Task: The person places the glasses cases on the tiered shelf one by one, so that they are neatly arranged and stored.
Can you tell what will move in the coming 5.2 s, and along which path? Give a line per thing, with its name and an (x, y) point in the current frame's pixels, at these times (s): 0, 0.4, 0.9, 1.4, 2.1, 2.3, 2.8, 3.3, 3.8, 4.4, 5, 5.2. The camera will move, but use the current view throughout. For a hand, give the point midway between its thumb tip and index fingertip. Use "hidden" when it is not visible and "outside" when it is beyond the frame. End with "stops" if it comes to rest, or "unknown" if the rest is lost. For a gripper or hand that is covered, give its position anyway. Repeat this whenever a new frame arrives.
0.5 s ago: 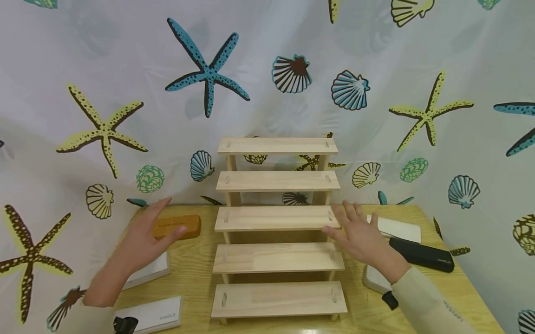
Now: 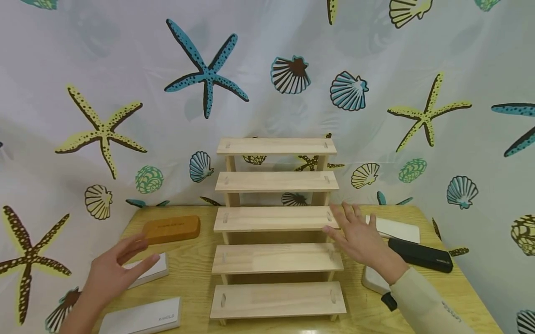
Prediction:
white glasses case with logo: (140, 317) (140, 317) (140, 317) (140, 317) (145, 315) (145, 313) (145, 284) (157, 250) (179, 212) (206, 183) (238, 159) (248, 152)
left hand: (152, 236) (131, 267) (129, 288) unknown

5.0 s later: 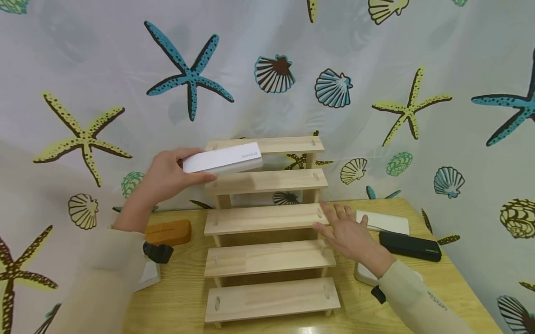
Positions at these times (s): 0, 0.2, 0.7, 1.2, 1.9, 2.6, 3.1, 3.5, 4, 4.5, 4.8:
white glasses case with logo: (223, 160) (233, 152) (258, 143) (279, 140) (293, 138) stops
left hand: (204, 166) (214, 159) (236, 150) (254, 146) (266, 143) (269, 144) (269, 142) (263, 135) (230, 131) (194, 157) (166, 181)

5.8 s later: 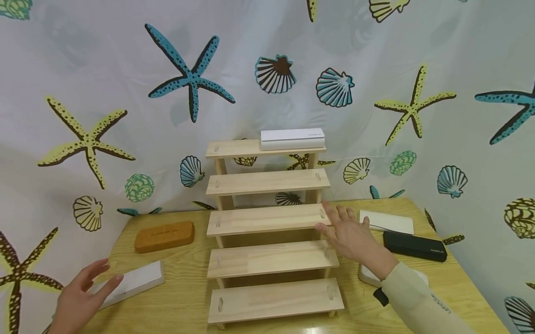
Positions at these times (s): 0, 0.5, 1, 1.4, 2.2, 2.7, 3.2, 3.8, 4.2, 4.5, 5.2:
white glasses case with flap: (130, 283) (130, 283) (128, 283) (127, 285) (126, 286) (127, 265) (130, 226) (153, 181) (173, 159) (189, 147) (212, 144)
left hand: (116, 255) (113, 266) (116, 272) (113, 276) (114, 283) (115, 260) (118, 225) (137, 187) (158, 167) (171, 156) (193, 149)

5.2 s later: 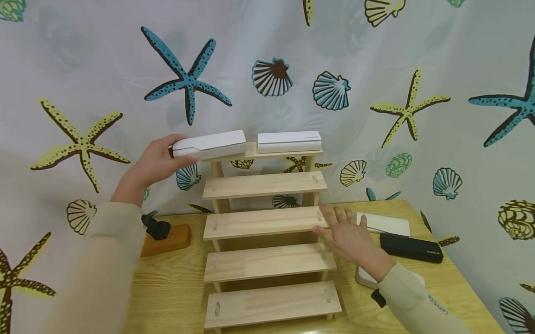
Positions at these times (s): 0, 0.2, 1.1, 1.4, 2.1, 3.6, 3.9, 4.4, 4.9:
white glasses case with flap: (209, 147) (213, 146) (220, 147) (221, 147) (223, 146) (228, 145) stops
left hand: (189, 151) (193, 150) (198, 148) (198, 147) (201, 146) (159, 182) (153, 201) (150, 217) (151, 227)

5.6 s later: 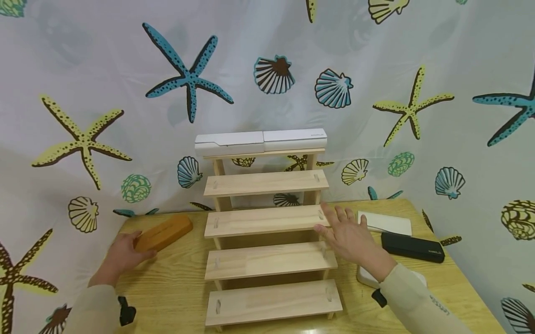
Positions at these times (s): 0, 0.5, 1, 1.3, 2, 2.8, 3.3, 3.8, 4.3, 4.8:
orange-brown glasses case: (164, 234) (161, 233) (161, 233) (160, 231) (155, 219) (156, 205) (181, 196) (204, 188) (220, 183) (229, 182)
left hand: (146, 234) (146, 237) (149, 237) (144, 233) (139, 223) (131, 208) (153, 199) (176, 191) (191, 184) (200, 181)

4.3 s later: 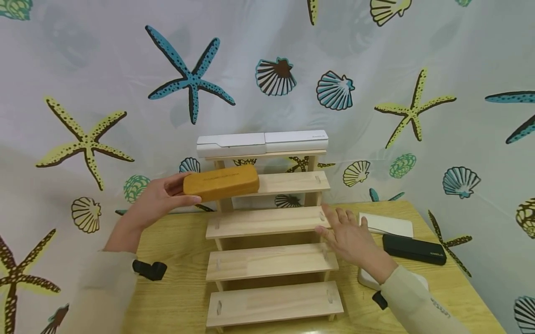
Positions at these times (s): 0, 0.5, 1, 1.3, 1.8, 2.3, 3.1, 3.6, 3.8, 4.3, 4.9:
orange-brown glasses case: (222, 184) (230, 182) (234, 181) stops
left hand: (193, 185) (202, 181) (205, 180) (206, 179) (206, 179) (205, 177) (193, 181) (203, 210) (207, 214) unknown

